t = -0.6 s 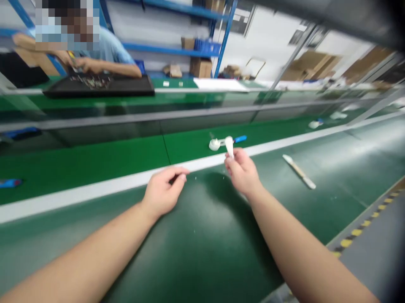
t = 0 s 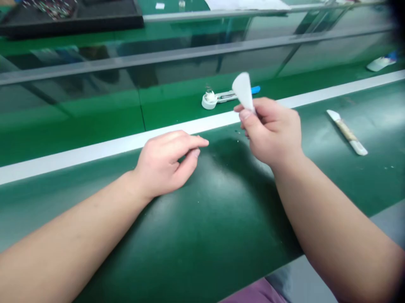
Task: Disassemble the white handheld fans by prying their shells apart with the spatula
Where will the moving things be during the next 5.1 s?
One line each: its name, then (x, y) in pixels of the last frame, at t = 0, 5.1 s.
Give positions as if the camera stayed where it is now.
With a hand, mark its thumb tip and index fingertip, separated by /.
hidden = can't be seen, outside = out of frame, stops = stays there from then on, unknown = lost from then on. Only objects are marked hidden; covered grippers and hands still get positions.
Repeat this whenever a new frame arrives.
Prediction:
left hand: (197, 150)/(208, 145) (175, 142)/(183, 142)

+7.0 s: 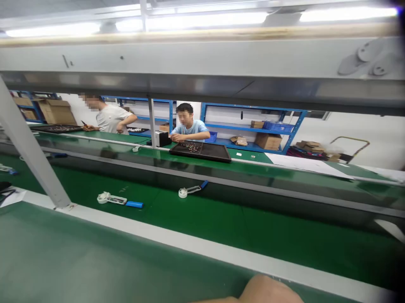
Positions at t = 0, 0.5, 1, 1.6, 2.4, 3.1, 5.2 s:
white plastic spatula: hidden hidden (360, 233) (350, 292) outside outside hidden
white handheld fan: hidden hidden (328, 242) outside outside outside (295, 283)

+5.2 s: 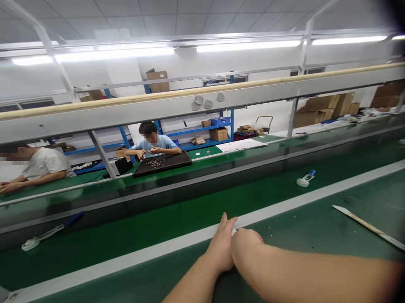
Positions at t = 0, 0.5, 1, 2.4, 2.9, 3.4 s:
white handheld fan: (234, 230) (238, 233) (248, 243) hidden (248, 237) (248, 261)
left hand: (248, 248)/(236, 218) (241, 240)/(238, 220) (240, 234)/(235, 219) unknown

